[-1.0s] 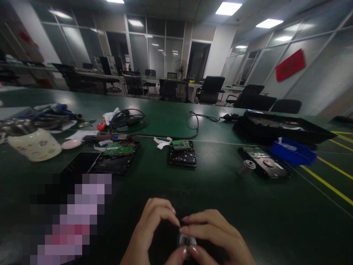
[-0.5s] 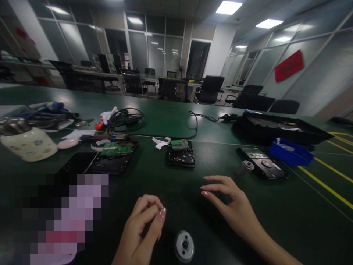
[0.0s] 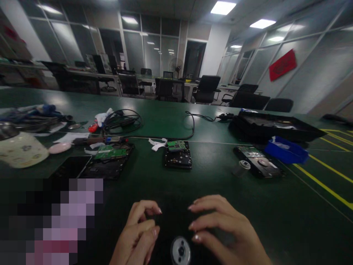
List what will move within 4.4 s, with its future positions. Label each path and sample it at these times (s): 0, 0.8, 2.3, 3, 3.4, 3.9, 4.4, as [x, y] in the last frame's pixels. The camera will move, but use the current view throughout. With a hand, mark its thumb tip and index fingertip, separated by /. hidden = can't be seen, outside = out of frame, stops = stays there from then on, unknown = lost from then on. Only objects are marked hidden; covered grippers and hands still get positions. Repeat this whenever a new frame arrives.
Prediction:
right hand: [194, 227]/[189, 222] outside/[172, 232] outside/[177, 237] [197, 194]/[193, 188] [192, 224]/[185, 216] outside/[172, 245] outside/[174, 244]

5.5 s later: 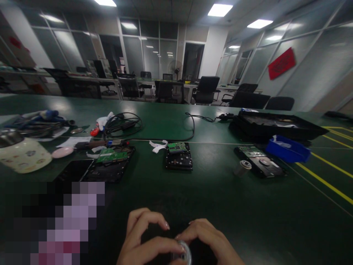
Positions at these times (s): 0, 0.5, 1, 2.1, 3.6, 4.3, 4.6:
right hand: outside/[179, 249] outside/[177, 258] [198, 194]/[195, 188] outside/[181, 247] outside/[176, 248] [185, 246]/[180, 242] [196, 195]/[192, 190]

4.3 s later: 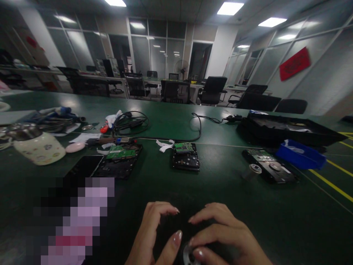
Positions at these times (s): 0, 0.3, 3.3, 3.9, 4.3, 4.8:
small silver cylindrical motor: [190, 255] [191, 255] [196, 256] [197, 260] [190, 258] [195, 254]
left hand: [176, 227]/[180, 215] [176, 227]/[178, 214] [189, 250]/[193, 249] [189, 249]/[195, 245] [171, 206]/[172, 201] unknown
right hand: [196, 247]/[190, 243] [204, 197]/[200, 192] outside/[188, 252] outside/[191, 256] outside/[184, 250] outside/[187, 252]

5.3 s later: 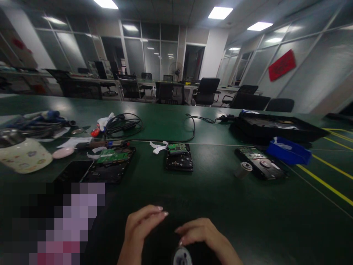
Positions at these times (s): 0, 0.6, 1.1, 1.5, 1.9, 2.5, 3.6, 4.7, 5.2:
left hand: [162, 234]/[168, 213] [158, 221]/[155, 206] [158, 222]/[158, 209] [165, 234]/[164, 217] [174, 242]/[177, 240] [167, 225]/[170, 221] [165, 240]/[170, 225] [162, 229]/[165, 219] [165, 236]/[168, 223]
right hand: outside/[175, 247] [197, 201]/[194, 194] outside outside/[172, 254] outside/[173, 251] outside/[173, 251] outside [188, 260]/[192, 262] outside/[183, 261]

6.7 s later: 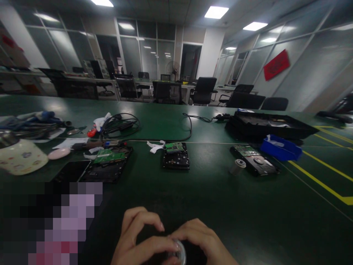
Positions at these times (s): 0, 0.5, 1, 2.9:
right hand: outside/[167, 247] outside/[167, 237] [191, 198]/[187, 196] outside/[170, 245]

